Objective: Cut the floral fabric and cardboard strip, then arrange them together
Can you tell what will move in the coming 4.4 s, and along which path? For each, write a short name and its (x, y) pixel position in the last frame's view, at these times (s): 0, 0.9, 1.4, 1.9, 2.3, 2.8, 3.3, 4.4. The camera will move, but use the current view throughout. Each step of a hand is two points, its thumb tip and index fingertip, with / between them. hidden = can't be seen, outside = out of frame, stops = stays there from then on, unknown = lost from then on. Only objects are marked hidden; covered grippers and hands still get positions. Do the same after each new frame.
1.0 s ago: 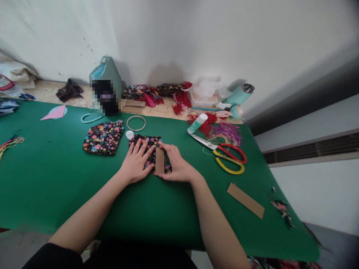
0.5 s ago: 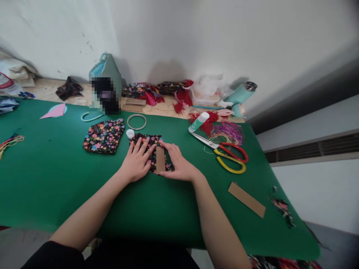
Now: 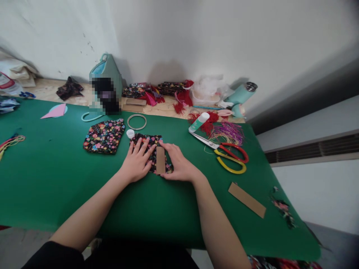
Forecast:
short brown cardboard strip: (160, 160) (161, 160) (161, 160) (166, 161) (172, 155) (174, 155) (176, 152) (165, 153)
black floral fabric piece: hidden (149, 154) (149, 154) (150, 155) (150, 156) (146, 155) (146, 160) (151, 168)
right hand: (161, 174)/(158, 144) (161, 174)/(158, 144) (162, 173)/(160, 143) (167, 172)/(165, 141) (170, 168)/(177, 134) (171, 167)/(180, 133) (171, 164)/(183, 130) (163, 166)/(171, 132)

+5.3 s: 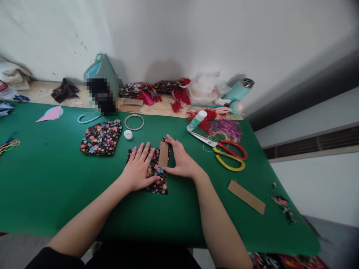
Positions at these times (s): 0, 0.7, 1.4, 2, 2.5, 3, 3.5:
short brown cardboard strip: (164, 155) (165, 154) (173, 145) (174, 147) (168, 156) (163, 160) (163, 158)
black floral fabric piece: hidden (149, 168) (151, 181) (158, 168) (160, 163) (159, 163) hidden
right hand: (163, 167)/(167, 134) (163, 165)/(167, 133) (167, 156)/(185, 126) (168, 158)/(185, 127) (165, 168)/(171, 135) (164, 172)/(164, 137) (164, 170)/(166, 136)

